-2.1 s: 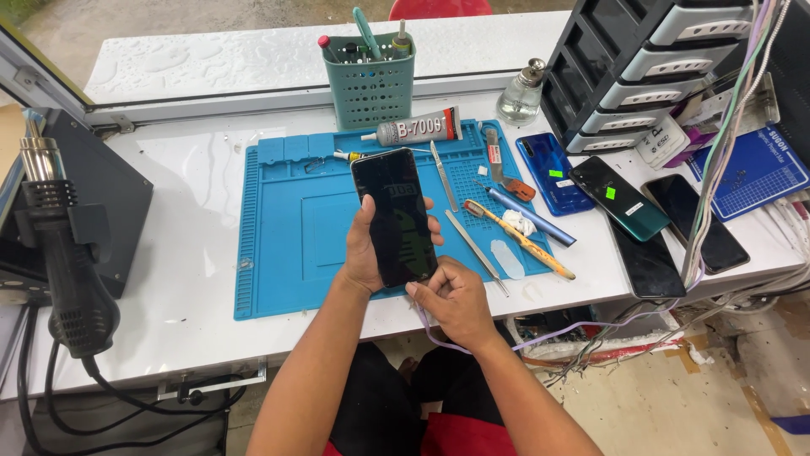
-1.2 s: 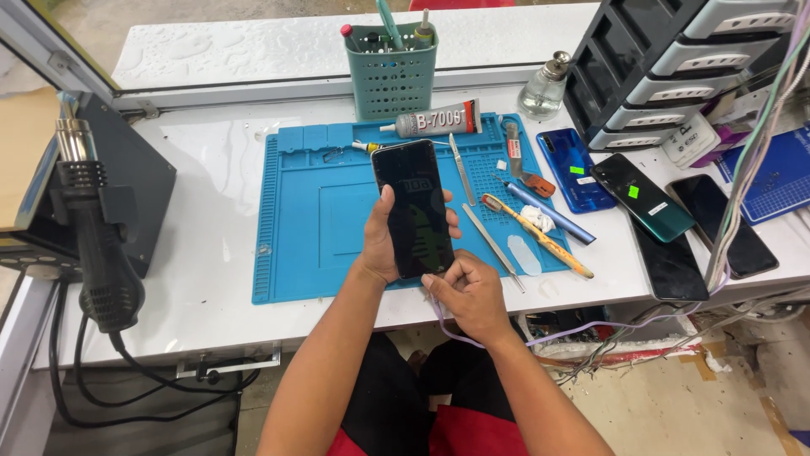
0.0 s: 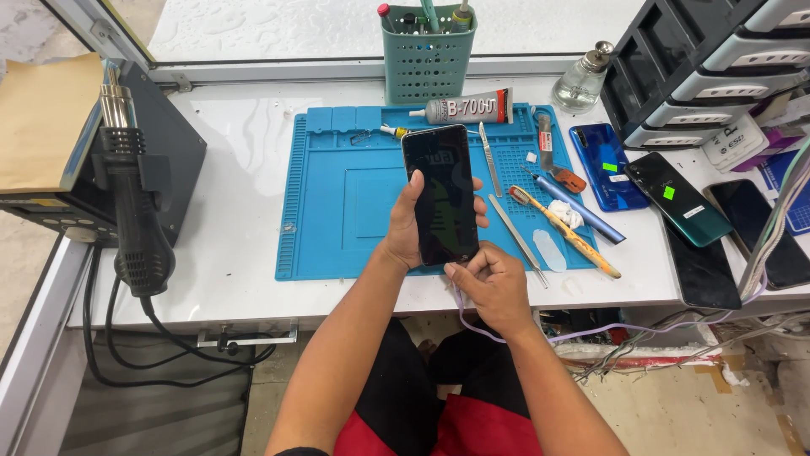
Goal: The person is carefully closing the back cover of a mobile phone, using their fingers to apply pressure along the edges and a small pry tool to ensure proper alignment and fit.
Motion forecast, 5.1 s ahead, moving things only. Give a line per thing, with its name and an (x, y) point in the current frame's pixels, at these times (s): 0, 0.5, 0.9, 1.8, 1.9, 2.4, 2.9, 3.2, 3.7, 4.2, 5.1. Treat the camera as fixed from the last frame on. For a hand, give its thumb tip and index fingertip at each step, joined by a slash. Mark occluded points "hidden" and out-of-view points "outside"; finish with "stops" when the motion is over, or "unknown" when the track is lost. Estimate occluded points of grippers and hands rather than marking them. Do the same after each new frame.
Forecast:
white-backed smartphone: (440, 195) (431, 190) (413, 178) (427, 184) (427, 185) (424, 181) (414, 177) (419, 177) stops
lilac charging cable: (483, 333) (483, 329) (559, 338) (563, 339) (562, 339) (557, 333) (536, 312) (486, 334) stops
left hand: (420, 169)/(483, 181) (403, 163)/(470, 168) (382, 158)/(448, 154) (398, 159)/(461, 159) (398, 159)/(460, 159) (387, 157)/(451, 152) (381, 158)/(441, 148) (385, 158)/(444, 150) (392, 161)/(444, 154) stops
right hand: (452, 266)/(472, 283) (449, 272)/(468, 275) (450, 260)/(458, 253) (457, 256)/(455, 250) (458, 256)/(456, 250) (461, 257)/(457, 242) (455, 284)/(457, 289) (567, 285)/(556, 294) (741, 243)/(796, 216) (738, 239)/(796, 215) (743, 251)/outside

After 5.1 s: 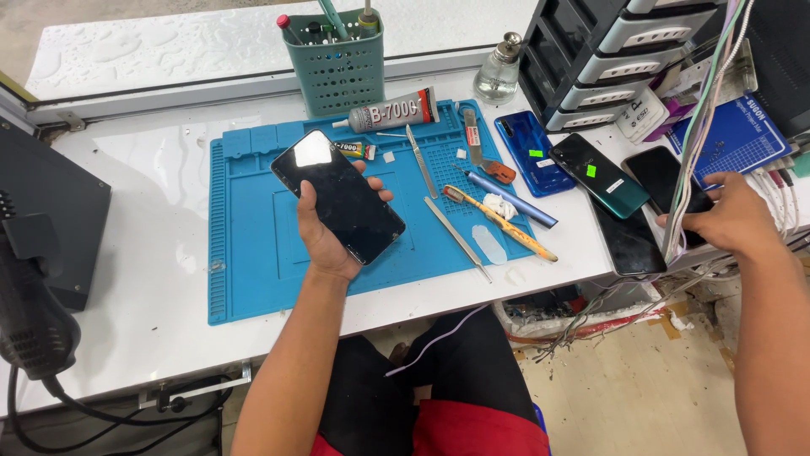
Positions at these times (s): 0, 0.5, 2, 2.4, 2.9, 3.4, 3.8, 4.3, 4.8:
black smartphone: (671, 190) (672, 183) (668, 183) (666, 184) (664, 185) (655, 188) (649, 187) (649, 201) (647, 199)
right hand: (658, 218)/(711, 181) (656, 218)/(719, 163) (675, 217)/(712, 166) (681, 220)/(714, 166) (681, 222)/(714, 165) (679, 222)/(713, 165) (673, 221)/(712, 164) (668, 216)/(708, 177) unknown

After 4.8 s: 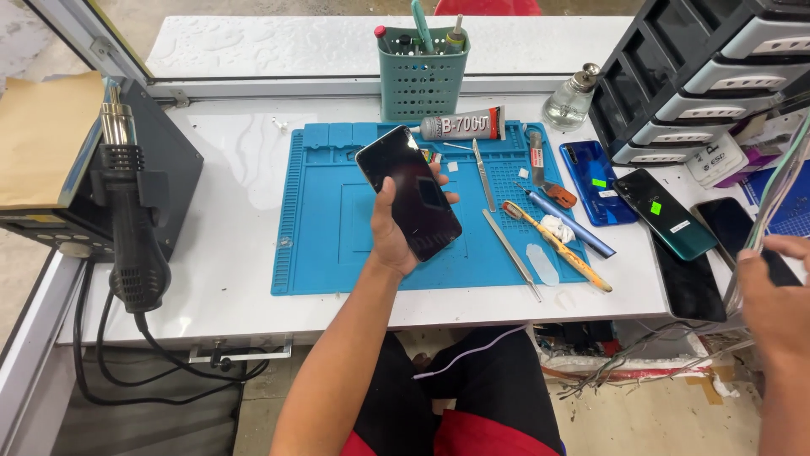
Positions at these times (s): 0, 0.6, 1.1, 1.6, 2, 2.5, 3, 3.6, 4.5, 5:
white-backed smartphone: (409, 194) (428, 204) (419, 195) (425, 206) (434, 201) (525, 167) (547, 150) stops
left hand: (388, 178)/(436, 168) (430, 178)/(429, 200) (437, 203)/(391, 174) (435, 230)/(409, 174) (451, 203)/(456, 176) (447, 191)/(451, 177) (436, 198)/(440, 186) (432, 192)/(444, 187) (439, 192)/(450, 196) (473, 237)/(474, 165)

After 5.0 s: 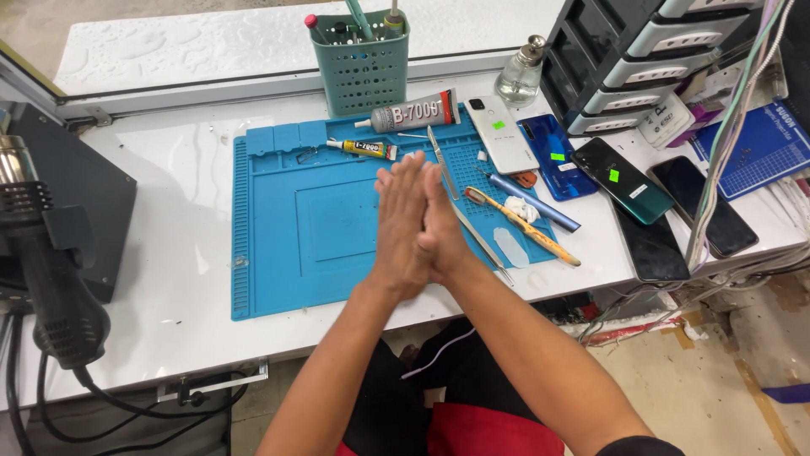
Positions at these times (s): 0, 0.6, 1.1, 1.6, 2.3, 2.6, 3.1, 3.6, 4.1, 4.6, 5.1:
dark green Vivo smartphone: (621, 181) (621, 181) (620, 178) (602, 172) (595, 174) (592, 172) (600, 174) (577, 159) (403, 217) (362, 214) (352, 203)
left hand: (435, 244)/(428, 165) (388, 203)/(386, 220) (389, 217)/(382, 234) (391, 216)/(384, 232) (388, 215)/(383, 232) (386, 214)/(382, 230) (386, 214)/(381, 231) (396, 216)/(390, 231) (372, 195)/(393, 162) (347, 187)/(361, 157) (341, 183)/(335, 161)
right hand: (427, 179)/(388, 172) (595, 159)/(596, 150) (602, 194)/(637, 173) (601, 172)/(616, 161) (574, 175)/(621, 169) (573, 177)/(618, 171) (575, 187)/(613, 169) (548, 182)/(593, 141) (390, 241)/(393, 188) (345, 231)/(355, 175) (360, 226)/(351, 205)

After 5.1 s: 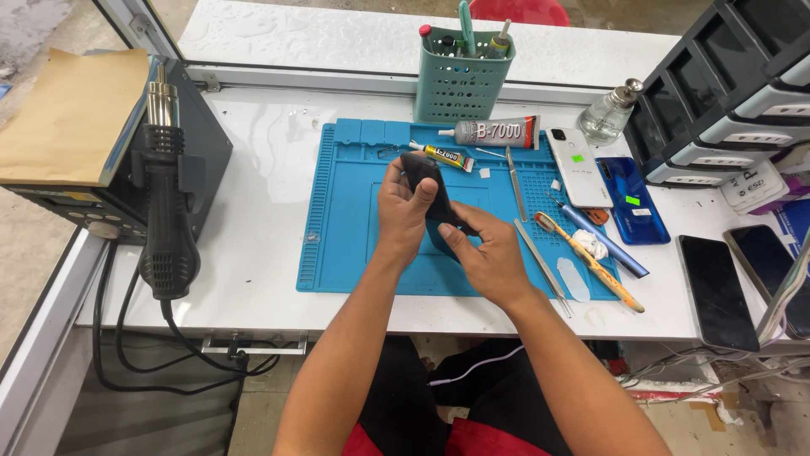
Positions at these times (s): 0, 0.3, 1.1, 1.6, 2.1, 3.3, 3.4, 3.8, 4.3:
dark green Vivo smartphone: (437, 200) (449, 202) (445, 220) (443, 216) (476, 221) (449, 182) (431, 176) (420, 175) (419, 173)
left hand: (431, 179)/(422, 158) (448, 172)/(448, 179) (438, 168)/(453, 192) (437, 170)/(453, 196) (454, 198)/(465, 194) (456, 180)/(459, 184) (441, 173)/(443, 178) (441, 171)/(432, 178) (440, 167)/(426, 177)
right hand: (441, 222)/(435, 201) (470, 211)/(460, 195) (473, 203)/(470, 189) (471, 212)/(468, 193) (500, 182)/(495, 194) (436, 252)/(455, 235) (444, 268)/(459, 243) (555, 261)/(546, 253) (570, 269)/(562, 262)

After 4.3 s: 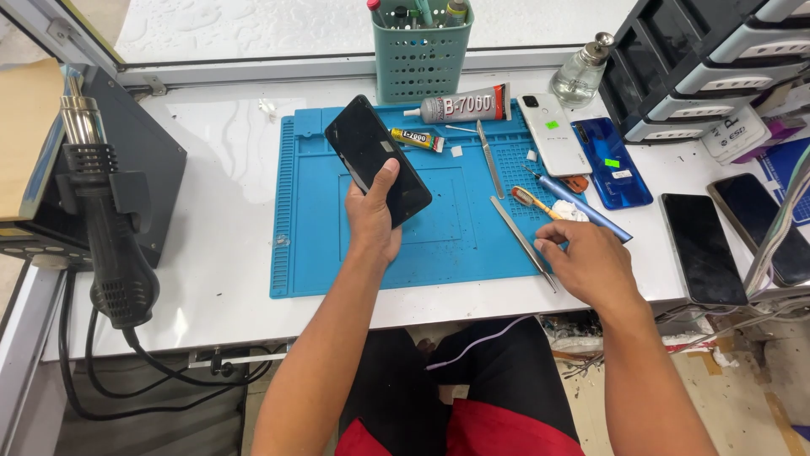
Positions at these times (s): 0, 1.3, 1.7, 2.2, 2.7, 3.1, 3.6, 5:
dark green Vivo smartphone: (378, 162) (380, 164) (396, 165) (398, 165) (399, 166) (402, 167) (406, 170) (407, 174)
orange-handled pry blade: (575, 184) (598, 198) (537, 221) (504, 226) (470, 230) (454, 221) (447, 217) (454, 203)
left hand: (398, 154)/(388, 165) (397, 164)/(382, 155) (422, 172)/(405, 167) (425, 175)/(408, 173) (425, 179)/(412, 172) (431, 186)/(414, 175) (434, 190)/(418, 175) (438, 183)/(422, 179)
right hand: (550, 244)/(541, 237) (602, 198)/(616, 212) (551, 212)/(533, 226) (491, 236)/(472, 233) (470, 242)/(463, 237) (460, 221)/(451, 233) (456, 218)/(444, 223) (458, 209)/(453, 203)

